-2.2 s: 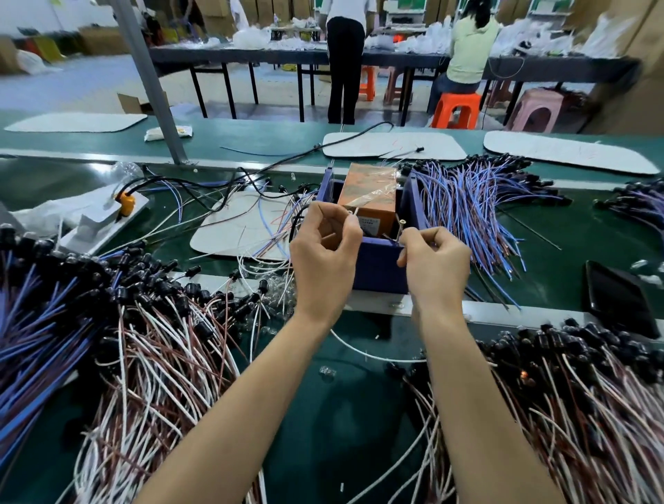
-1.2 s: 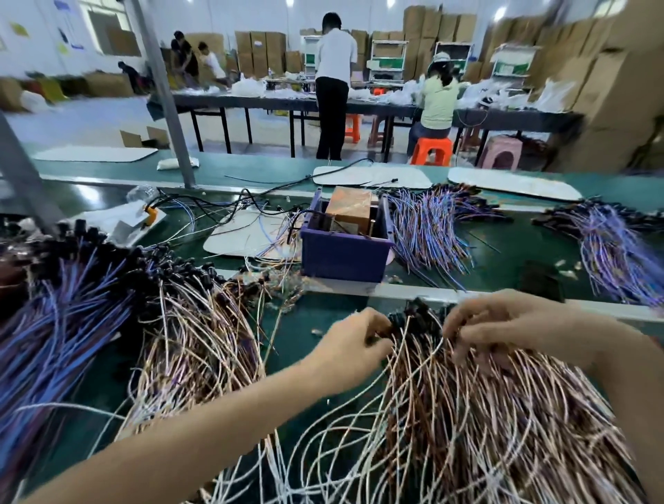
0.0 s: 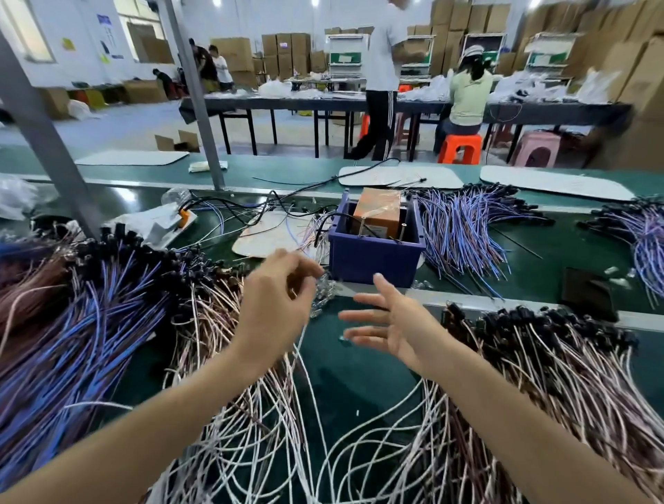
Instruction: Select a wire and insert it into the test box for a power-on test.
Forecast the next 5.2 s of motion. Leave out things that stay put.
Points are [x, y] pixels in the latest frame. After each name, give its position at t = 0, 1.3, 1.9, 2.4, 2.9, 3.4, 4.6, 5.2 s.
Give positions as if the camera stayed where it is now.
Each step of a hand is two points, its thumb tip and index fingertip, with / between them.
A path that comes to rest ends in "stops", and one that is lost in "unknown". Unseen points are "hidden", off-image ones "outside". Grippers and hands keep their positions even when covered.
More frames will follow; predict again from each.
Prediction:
white and brown wire with bulb socket: [302, 338] [439, 249] [462, 280] [438, 342] [433, 327] [405, 306] stops
left hand: [312, 279]/[324, 274] [295, 297]/[302, 305] [283, 248]/[288, 249] [258, 255]/[259, 259] [364, 240]/[369, 247] [359, 240]/[364, 250] [356, 247]/[359, 259] [353, 253]/[356, 265]
right hand: [369, 277]/[349, 300] [571, 208]/[561, 227] [545, 282]/[541, 292] [533, 290]/[524, 297] [455, 256]/[447, 253] [418, 246]/[414, 252] [402, 250]/[397, 252] [402, 249]/[397, 250]

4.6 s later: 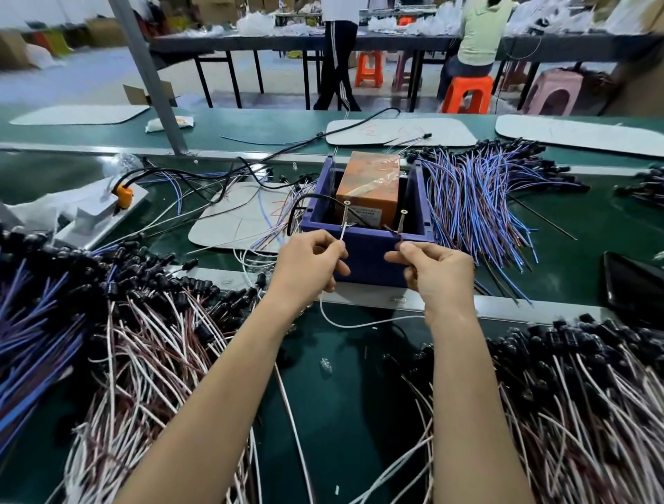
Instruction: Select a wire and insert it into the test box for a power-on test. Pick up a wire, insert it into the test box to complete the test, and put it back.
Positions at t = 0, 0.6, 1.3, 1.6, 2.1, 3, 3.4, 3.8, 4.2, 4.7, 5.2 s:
white and brown wire with bulb socket: [405, 317] [404, 317] [503, 372] outside [540, 457] hidden hidden hidden hidden hidden hidden
left hand: [338, 243]/[343, 259] [335, 250]/[338, 267] [358, 243]/[338, 273] outside outside [525, 393]/[520, 333] [515, 362]/[527, 300] [527, 380]/[533, 322] [409, 356]/[409, 307] [397, 376]/[408, 340] [293, 338]/[302, 327]
right hand: [401, 244]/[394, 249] [401, 244]/[395, 247] [514, 189]/[506, 198] [612, 395]/[583, 392] [548, 403]/[557, 400] [531, 409]/[533, 352] [529, 366]/[536, 331] [525, 359]/[548, 298] [505, 358]/[478, 333] [473, 379]/[468, 336] [313, 369]/[313, 322]

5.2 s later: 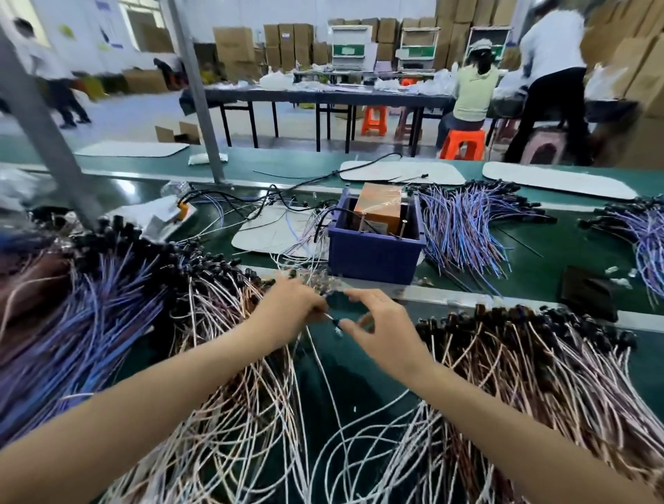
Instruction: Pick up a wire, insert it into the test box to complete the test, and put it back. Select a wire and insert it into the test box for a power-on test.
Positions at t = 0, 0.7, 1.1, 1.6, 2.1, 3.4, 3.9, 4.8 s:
white and brown wire with bulb socket: [320, 315] [392, 280] [423, 287] [413, 280] [388, 314] [418, 288] [419, 289] [536, 375]
left hand: [322, 308]/[328, 302] [344, 289]/[348, 299] [307, 293]/[296, 311] [270, 242]/[278, 251] [303, 280]/[304, 284] [354, 244]/[340, 237] [352, 245]/[338, 237] [437, 485]/[436, 482]
right hand: [340, 320]/[340, 290] [469, 272]/[464, 264] [546, 283]/[539, 280] [487, 300]/[483, 302] [401, 304]/[406, 307] [418, 244]/[416, 252] [414, 247]/[414, 255] [590, 398]/[579, 398]

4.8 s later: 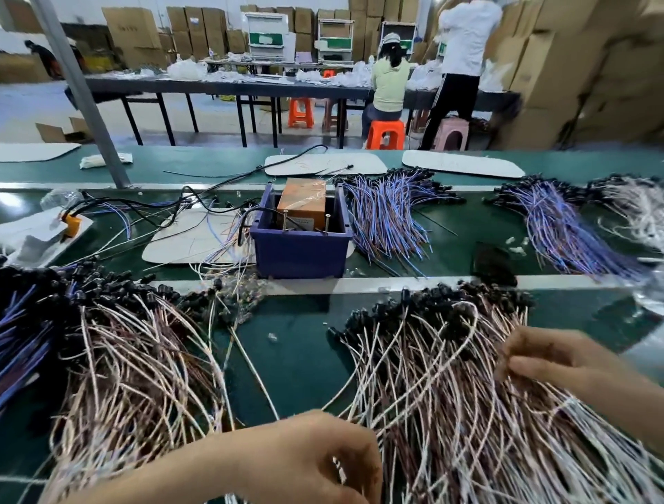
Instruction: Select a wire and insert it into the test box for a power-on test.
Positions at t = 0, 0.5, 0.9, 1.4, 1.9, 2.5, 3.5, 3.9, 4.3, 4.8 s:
white and brown wire with bulb socket: [456, 353] [472, 356] [469, 360] hidden hidden hidden hidden hidden hidden hidden
white and brown wire with bulb socket: hidden hidden hidden hidden [229, 375] [242, 318] [294, 295] [279, 353] [285, 352] [291, 346]
left hand: [376, 485]/[376, 481] [462, 346]/[451, 283] [451, 313]/[448, 288] [438, 292]/[423, 266] [242, 347]/[247, 341] [213, 354]/[215, 352] [285, 293]/[309, 296] [268, 245]/[289, 248] [275, 243]/[295, 250] [284, 246]/[301, 249]
right hand: [501, 365]/[493, 366] [472, 355]/[477, 358] [464, 366]/[468, 375] [469, 373]/[472, 387] [331, 375]/[338, 391] [287, 266]/[261, 274] [386, 225]/[367, 239] [362, 214]/[349, 236] [334, 252]/[319, 263] [331, 251]/[321, 269]

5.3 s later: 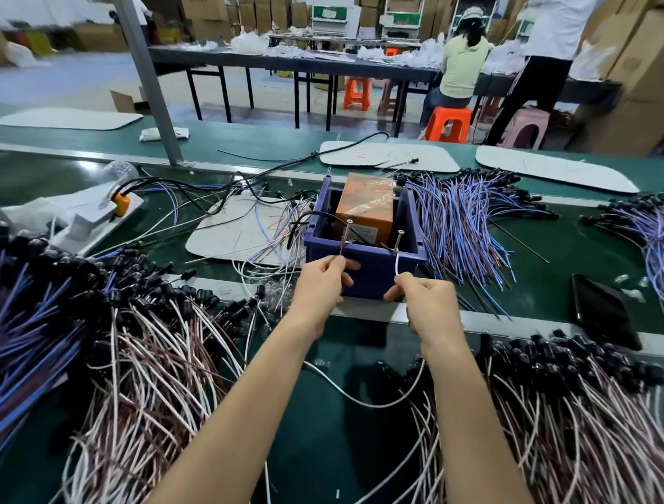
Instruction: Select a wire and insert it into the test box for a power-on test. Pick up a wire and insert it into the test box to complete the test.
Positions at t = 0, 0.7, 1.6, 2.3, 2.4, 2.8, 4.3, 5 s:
white and brown wire with bulb socket: [332, 383] [332, 379] [321, 366] [319, 367] [319, 366] [334, 360] [345, 405] [489, 401]
left hand: [340, 258]/[361, 267] [348, 248]/[363, 258] [343, 247]/[357, 261] [343, 247]/[358, 261] [345, 247]/[360, 261] [356, 289]/[388, 297] [329, 429]/[344, 396] [372, 460]/[397, 419]
right hand: [396, 277]/[384, 301] [396, 276]/[384, 299] [394, 275]/[382, 298] [391, 274]/[381, 299] [392, 271]/[381, 297] [410, 258]/[397, 267] [323, 376]/[331, 357] [493, 357]/[492, 316]

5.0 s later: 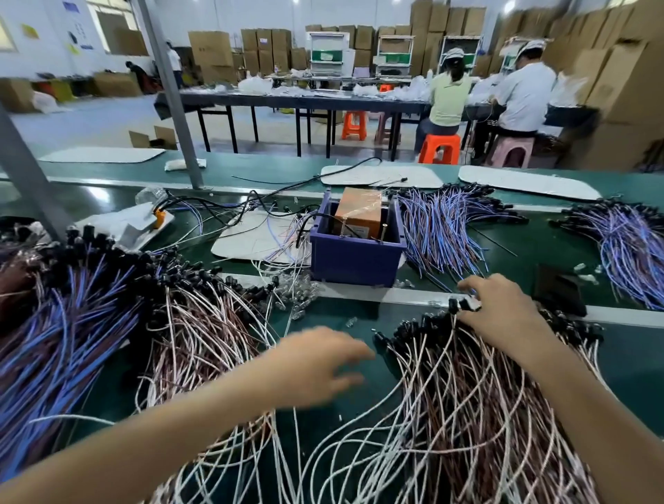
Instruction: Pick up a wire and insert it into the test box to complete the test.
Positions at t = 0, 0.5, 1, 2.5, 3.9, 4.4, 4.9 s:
white and brown wire with bulb socket: hidden [275, 310] [286, 314] [382, 309] [381, 327] [445, 260] [484, 365]
left hand: [364, 377]/[382, 352] [269, 293]/[290, 270] [306, 257]/[316, 245] [321, 231]/[337, 247] [330, 251]/[329, 261] unknown
right hand: [456, 313]/[456, 284] [360, 304]/[361, 293] [352, 287]/[340, 295] [397, 254]/[391, 253] [383, 253]/[377, 258] [519, 188]/[508, 190] [500, 392]/[494, 398]

